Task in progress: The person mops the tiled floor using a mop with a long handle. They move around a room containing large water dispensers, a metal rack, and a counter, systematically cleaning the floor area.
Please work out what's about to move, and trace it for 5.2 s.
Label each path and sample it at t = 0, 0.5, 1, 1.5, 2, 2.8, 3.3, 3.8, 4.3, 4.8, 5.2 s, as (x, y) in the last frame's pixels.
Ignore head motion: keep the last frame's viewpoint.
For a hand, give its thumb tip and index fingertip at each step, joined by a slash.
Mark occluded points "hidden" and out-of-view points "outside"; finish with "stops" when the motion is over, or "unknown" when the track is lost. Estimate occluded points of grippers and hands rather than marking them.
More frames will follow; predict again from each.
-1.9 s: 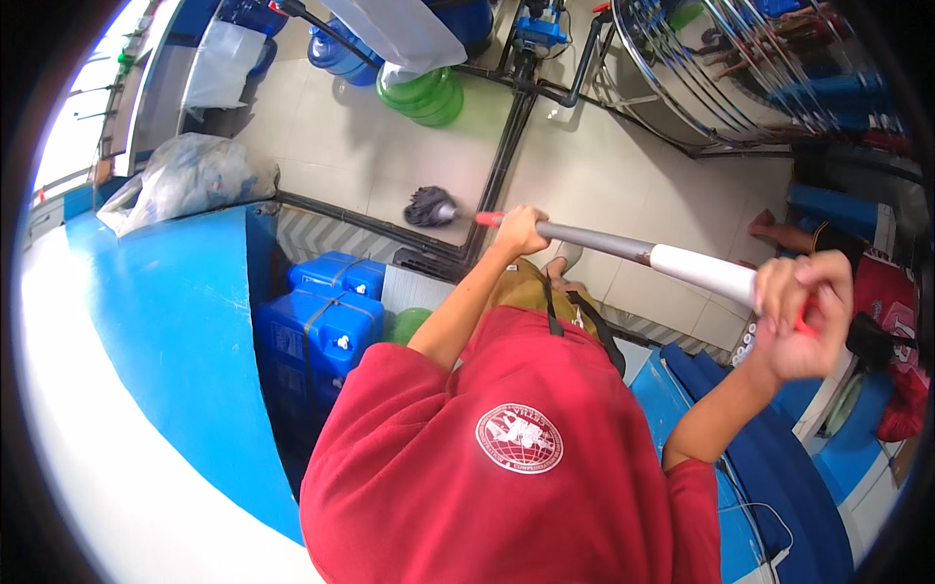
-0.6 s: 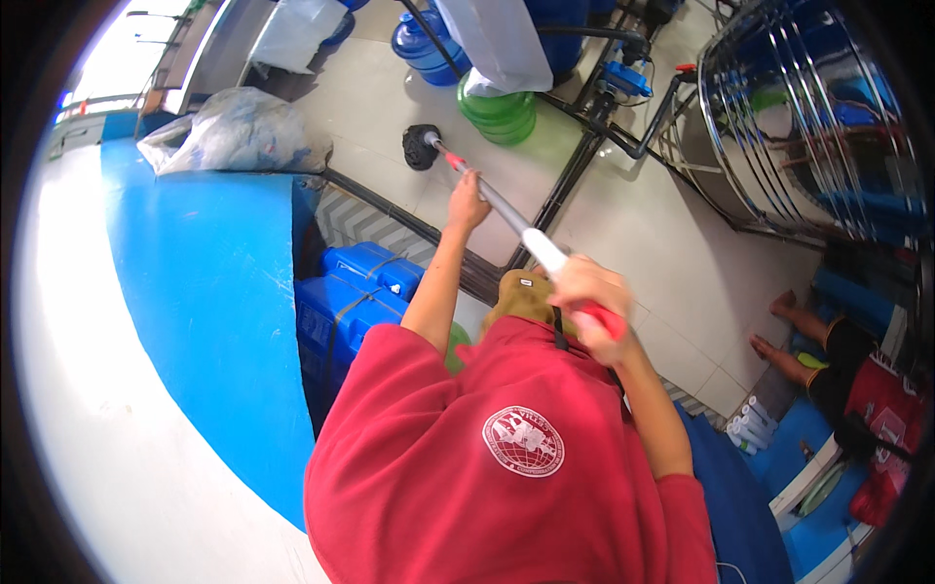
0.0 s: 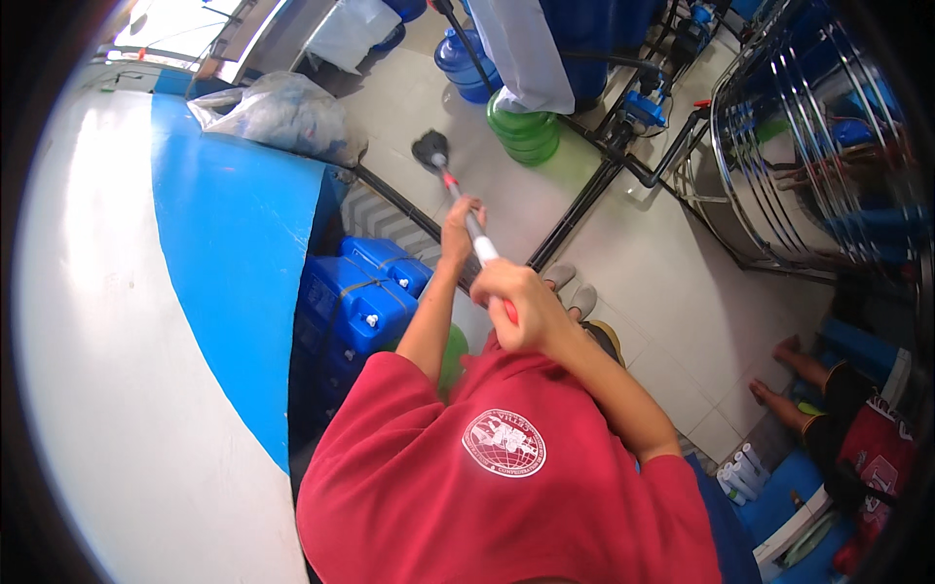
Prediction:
long-handled mop with grey, white and red pole: (472, 225) (575, 311) (562, 282) (469, 156) (386, 76) (632, 336) (682, 372) (724, 305) (775, 323) (818, 389) (828, 379)
left hand: (483, 210)/(478, 208) (587, 285)/(570, 291) (570, 264)/(554, 270) (490, 170)/(483, 165) (423, 150)/(400, 133) (597, 315)/(604, 313) (646, 345)/(651, 341) (684, 276)/(676, 270) (721, 317)/(715, 308) (775, 372)/(778, 363) (795, 365)/(796, 355)
right hand: (495, 304)/(489, 299) (601, 475)/(592, 473) (610, 494)/(608, 490) (483, 228)/(466, 220) (400, 122)/(399, 123) outside/(718, 581) (710, 575)/(707, 570) (793, 451)/(787, 440) (849, 454)/(849, 442) unknown

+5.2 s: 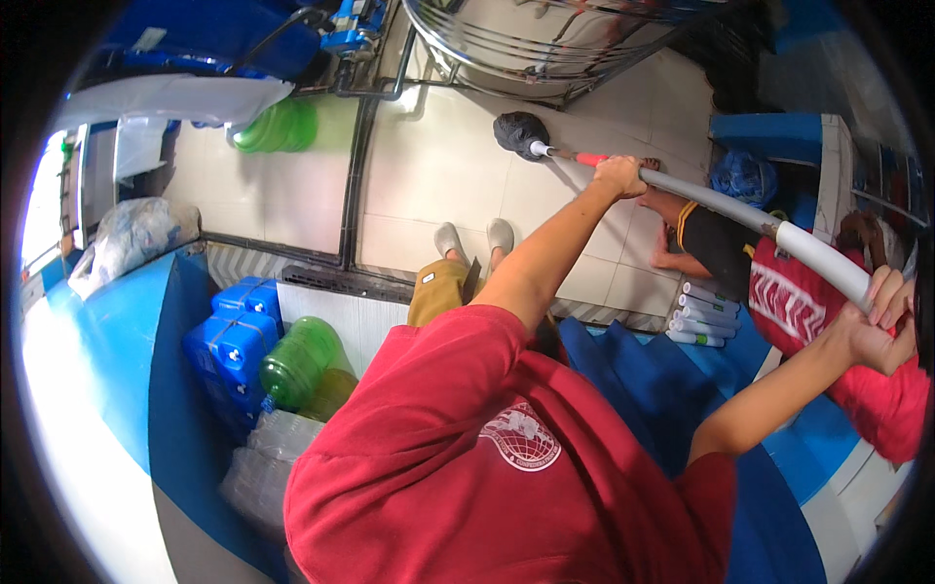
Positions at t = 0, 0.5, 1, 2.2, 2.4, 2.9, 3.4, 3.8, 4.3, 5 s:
long-handled mop with grey, white and red pole: (665, 182) (542, 201) (383, 270) (409, 378) (453, 379) (562, 402) (625, 399) (647, 412) (630, 389) (563, 257)
left hand: (636, 182)/(636, 170) (537, 195)/(532, 192) (412, 251)/(414, 252) (459, 309)/(456, 298) (472, 313)/(471, 299) (532, 342)/(539, 331) (594, 351)/(597, 343) (615, 377)/(624, 369) (599, 352)/(602, 345) (539, 228)/(546, 222)
right hand: (907, 319)/(909, 305) (867, 212)/(860, 208) (486, 218)/(440, 213) outside outside outside outside (658, 577)/(667, 580) (673, 574)/(686, 563) (698, 469)/(708, 455)

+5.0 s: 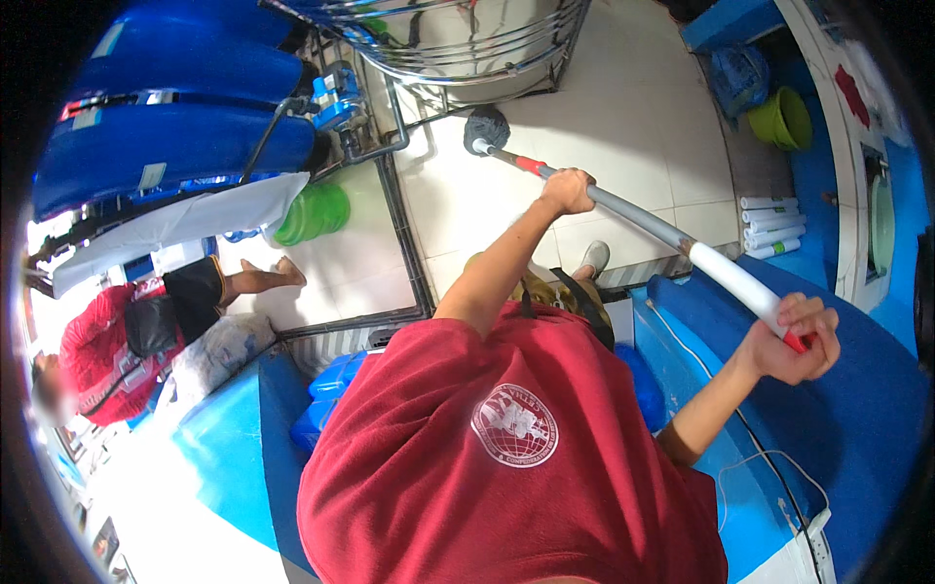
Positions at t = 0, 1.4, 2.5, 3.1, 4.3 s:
long-handled mop with grey, white and red pole: (617, 206) (525, 271) (675, 194) (793, 95) (679, 144)
left hand: (586, 197)/(590, 190) (528, 267)/(522, 265) (658, 198)/(665, 174) (721, 169)/(722, 136) (655, 157)/(650, 149)
right hand: (820, 344)/(823, 323) (728, 212)/(665, 224) (690, 298)/(682, 278) (805, 135)/(792, 125) (843, 118)/(833, 105)

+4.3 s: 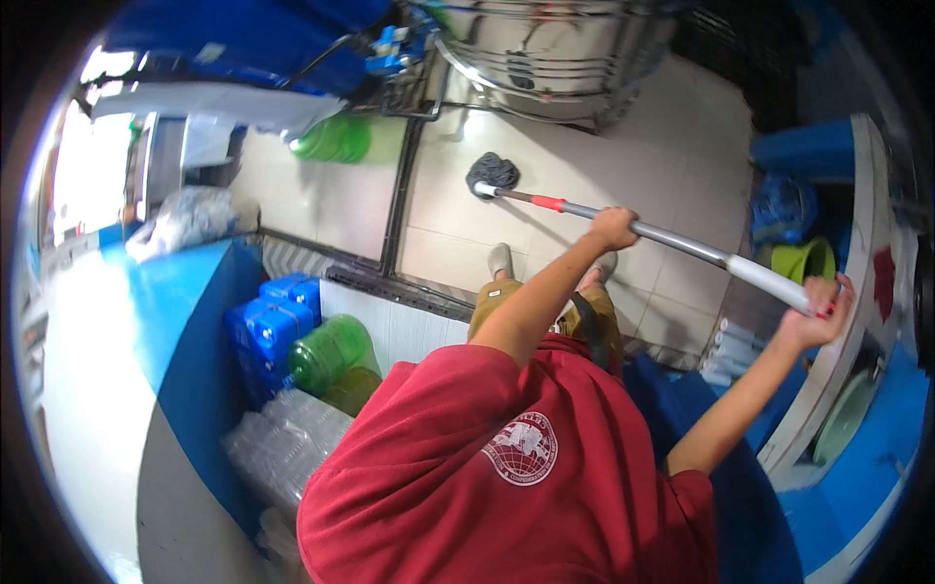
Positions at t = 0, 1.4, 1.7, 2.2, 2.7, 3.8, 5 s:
long-handled mop with grey, white and red pole: (650, 232) (268, 187) (256, 177) (207, 193) (205, 194) (166, 159) (143, 154)
left hand: (632, 235)/(633, 226) (338, 187)/(330, 199) (307, 177)/(302, 181) (249, 177)/(247, 189) (239, 187)/(235, 189) (191, 147)/(191, 153) (169, 137)/(169, 144)
right hand: (847, 293)/(841, 274) (257, 213)/(262, 218) (274, 185)/(266, 190) (178, 216)/(171, 218) (210, 224)/(206, 226) (150, 191)/(151, 188) (110, 167)/(116, 168)

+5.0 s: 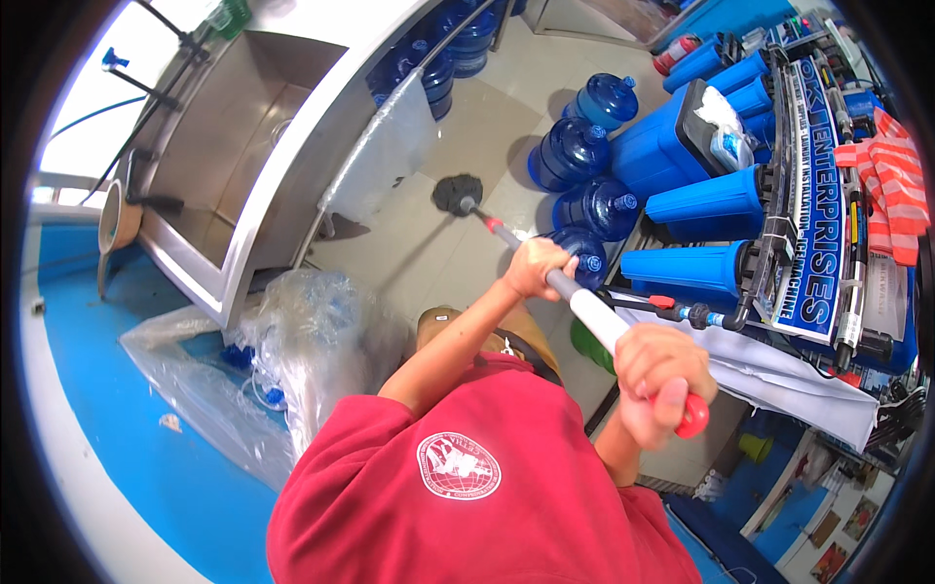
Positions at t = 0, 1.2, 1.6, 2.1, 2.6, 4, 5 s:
long-handled mop with grey, white and red pole: (555, 279) (614, 183) (592, 289) (574, 212) (544, 94) (586, 68) outside
left hand: (576, 264)/(553, 272) (578, 211)/(589, 185) (548, 322)/(547, 321) (540, 247)/(540, 247) (536, 126)/(545, 125) (612, 157)/(588, 144) outside
right hand: (682, 377)/(654, 380) (776, 265)/(749, 265) (755, 397)/(741, 367) (704, 304)/(699, 275) (535, 70)/(544, 74) (557, 115)/(553, 103) outside

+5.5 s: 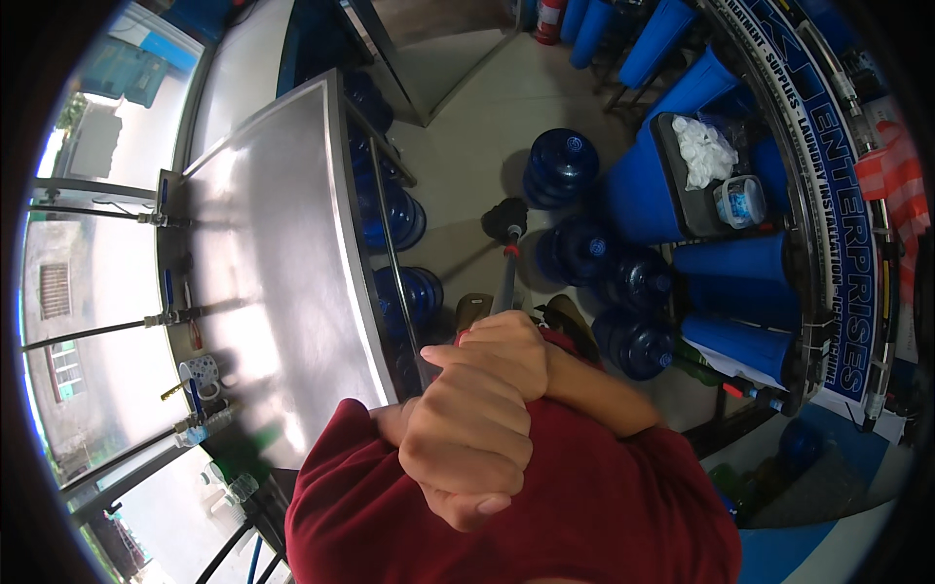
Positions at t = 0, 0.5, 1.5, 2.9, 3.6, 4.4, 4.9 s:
long-handled mop with grey, white and red pole: (507, 289) (523, 203) (524, 226) (597, 468) (621, 517) (641, 542) (664, 533)
left hand: (496, 498)/(499, 473) (545, 366)/(527, 362) (623, 411)/(605, 395) (560, 412)/(561, 400) (578, 468)/(583, 461) (603, 513)/(610, 511) (640, 484)/(642, 482)
right hand: (449, 373)/(430, 344) (475, 292)/(458, 262) (551, 350)/(541, 305) outside outside outside outside

